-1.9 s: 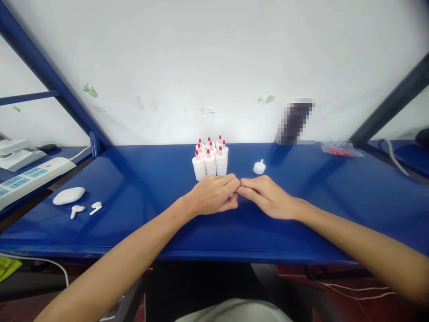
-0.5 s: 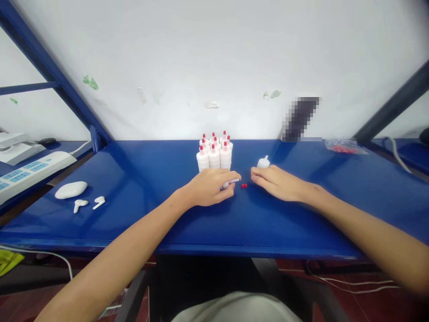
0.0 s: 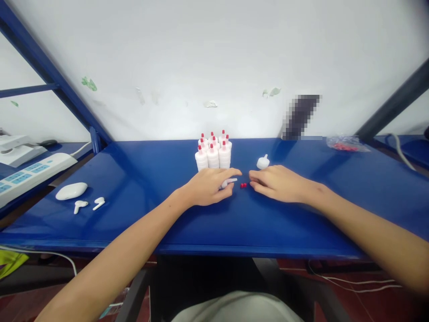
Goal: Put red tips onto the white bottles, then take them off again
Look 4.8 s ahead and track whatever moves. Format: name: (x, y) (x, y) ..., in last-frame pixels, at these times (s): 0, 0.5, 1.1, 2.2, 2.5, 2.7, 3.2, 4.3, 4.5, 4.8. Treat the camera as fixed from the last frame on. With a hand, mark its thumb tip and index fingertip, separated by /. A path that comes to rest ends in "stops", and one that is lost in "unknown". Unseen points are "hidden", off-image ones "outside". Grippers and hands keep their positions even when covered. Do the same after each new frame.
white nozzle cap: (227, 183) (227, 182) (226, 183) (226, 182) (230, 183) (243, 177) (263, 157) (262, 152) stops
white nozzle cap: hidden hidden hidden hidden hidden (225, 185) (228, 174) (235, 183) (233, 182) (229, 181)
small red tip: hidden hidden hidden hidden hidden (233, 182) (237, 171) (248, 183) stops
left hand: (232, 186)/(240, 176) (232, 185)/(242, 170) (232, 186)/(240, 173) (232, 185)/(239, 177) (233, 189)/(241, 174) (236, 186)/(242, 165) (233, 177)/(239, 174) (238, 186)/(240, 185) (237, 186)/(240, 181) (236, 185)/(236, 180)
right hand: (253, 184)/(260, 187) (251, 187)/(255, 188) (252, 186)/(253, 187) (253, 186)/(248, 186) (245, 186)/(243, 184) (255, 173)/(256, 177) (267, 151)/(269, 156) (249, 177)/(259, 188) (254, 180)/(262, 185) (256, 187)/(258, 189)

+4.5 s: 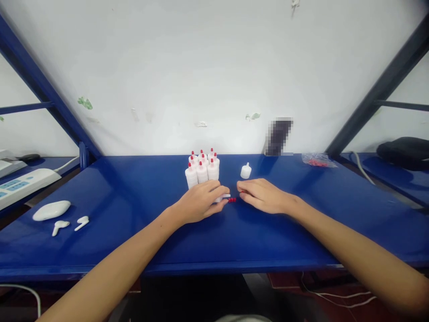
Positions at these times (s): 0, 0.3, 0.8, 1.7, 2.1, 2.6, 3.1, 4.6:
white nozzle cap: (221, 198) (217, 197) (219, 197) (247, 164) stops
white nozzle cap: hidden hidden hidden hidden (217, 193) (223, 198) (214, 189) (217, 196)
small red tip: hidden hidden hidden (221, 191) (225, 189) hidden hidden (240, 199)
left hand: (224, 201)/(227, 196) (224, 200)/(224, 195) (229, 205)/(227, 192) (219, 193)/(222, 198) (223, 195)/(225, 191) (232, 205)/(225, 200) (221, 191)/(218, 186) (226, 200)/(221, 197)
right hand: (241, 195)/(247, 199) (243, 202)/(245, 203) (238, 197)/(240, 200) (254, 159)/(255, 165) (239, 183)/(240, 183) (229, 194)/(237, 201) (242, 187)/(252, 193) (243, 196)/(244, 197)

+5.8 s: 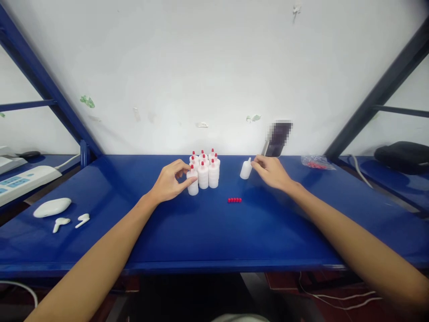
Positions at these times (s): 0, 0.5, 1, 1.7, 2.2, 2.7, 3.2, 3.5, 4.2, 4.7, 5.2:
white nozzle cap: (192, 174) (203, 186) (219, 202) (219, 198) (215, 194) (219, 197) (217, 195) (217, 196) (216, 194) stops
small red tip: (192, 166) (203, 179) (228, 198) hidden hidden (244, 200) (240, 207) (232, 209) (231, 206) stops
left hand: (195, 177)/(191, 173) (208, 192)/(201, 187) (221, 206)/(224, 200) (224, 204)/(225, 200) (224, 199)/(223, 195) (225, 204)/(227, 194) (223, 201)/(223, 194) (223, 202)/(222, 193) (223, 201)/(223, 194) (223, 198)/(222, 192) (225, 201)/(223, 192)
right hand: (253, 164)/(258, 170) (245, 178)/(245, 181) (244, 179)/(248, 176) (227, 199)/(230, 200) (238, 186)/(241, 189) (243, 206)/(247, 204) (243, 211)/(243, 211) (235, 211)/(233, 212) (233, 211)/(231, 194) (230, 208)/(230, 198) (232, 198)/(231, 193)

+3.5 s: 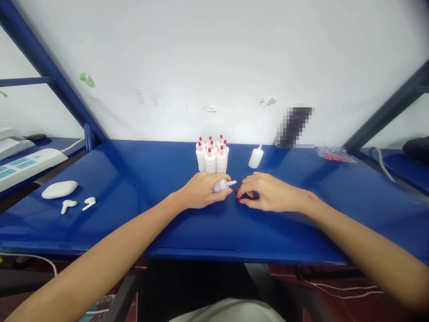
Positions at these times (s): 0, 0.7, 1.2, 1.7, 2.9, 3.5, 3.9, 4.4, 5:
white nozzle cap: (224, 184) (224, 182) (223, 180) (226, 181) (258, 164) stops
white nozzle cap: hidden hidden hidden hidden (218, 186) (225, 190) (232, 197) (222, 188) (222, 190)
small red tip: hidden hidden hidden hidden (230, 183) (236, 184) (241, 193) (247, 205) (240, 194)
left hand: (230, 191)/(230, 182) (231, 190)/(230, 183) (231, 187)/(229, 181) (233, 190)/(231, 181) (226, 186)/(226, 190) (230, 193)/(229, 192) (231, 197)/(237, 194) (225, 191)/(225, 190) (228, 194)/(226, 194)
right hand: (243, 201)/(240, 202) (241, 201)/(239, 183) (237, 198)/(238, 187) (240, 187)/(240, 182) (262, 159)/(265, 166) (236, 190)/(241, 193) (246, 182)/(258, 193) (251, 208)/(258, 210) (243, 197)/(256, 192)

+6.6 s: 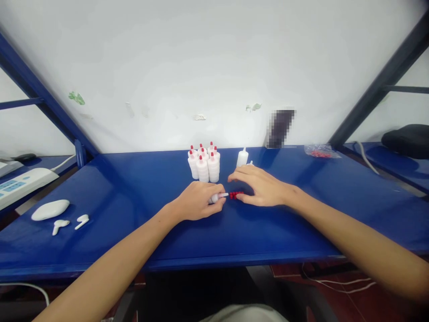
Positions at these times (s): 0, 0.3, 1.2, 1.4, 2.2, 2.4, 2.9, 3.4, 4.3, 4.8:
white nozzle cap: (216, 197) (215, 197) (216, 196) (218, 196) (253, 162) stops
small red tip: hidden hidden hidden hidden (222, 193) (223, 192) (223, 193) (221, 190) (231, 191) (233, 193)
left hand: (223, 200)/(220, 200) (223, 199)/(220, 200) (225, 198)/(223, 198) (225, 196)/(227, 194) (229, 198)/(223, 191) (229, 198)/(222, 192) (230, 198)/(223, 192) (217, 192)/(215, 198) (224, 195)/(221, 197) (217, 195)/(215, 198)
right hand: (239, 196)/(232, 186) (239, 199)/(235, 193) (236, 194)/(236, 190) (229, 196)/(231, 197) (254, 154)/(259, 160) (252, 160)/(257, 162) (254, 161)/(253, 160) (256, 158)/(253, 154) (230, 188)/(237, 196) (239, 190)/(242, 192)

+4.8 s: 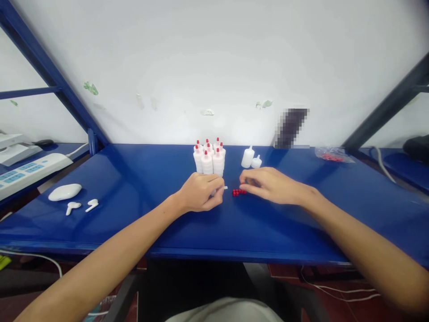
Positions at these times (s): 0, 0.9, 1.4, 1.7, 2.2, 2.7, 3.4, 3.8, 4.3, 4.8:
white nozzle cap: (221, 189) (223, 194) (222, 190) (226, 191) (241, 177) (257, 156) stops
white nozzle cap: hidden hidden hidden hidden (221, 189) (214, 182) (223, 192) (229, 198) (224, 192) (224, 193)
small red tip: hidden hidden hidden hidden (228, 184) (222, 177) (227, 185) (240, 188) (253, 191) (254, 195)
left hand: (220, 190)/(218, 193) (222, 194)/(218, 202) (220, 195)/(224, 195) (228, 197)/(232, 188) (234, 191)/(236, 176) (217, 180)/(223, 185) (223, 182)/(221, 193) (228, 191)/(224, 200) (224, 191)/(218, 199) (222, 192)/(219, 200)
right hand: (242, 187)/(245, 189) (243, 196)/(248, 196) (244, 195)/(249, 196) (239, 195)/(243, 193) (251, 168)/(255, 175) (262, 152)/(263, 157) (226, 191)/(229, 191) (249, 182)/(263, 194) (253, 192)/(258, 195) (255, 200)/(261, 200)

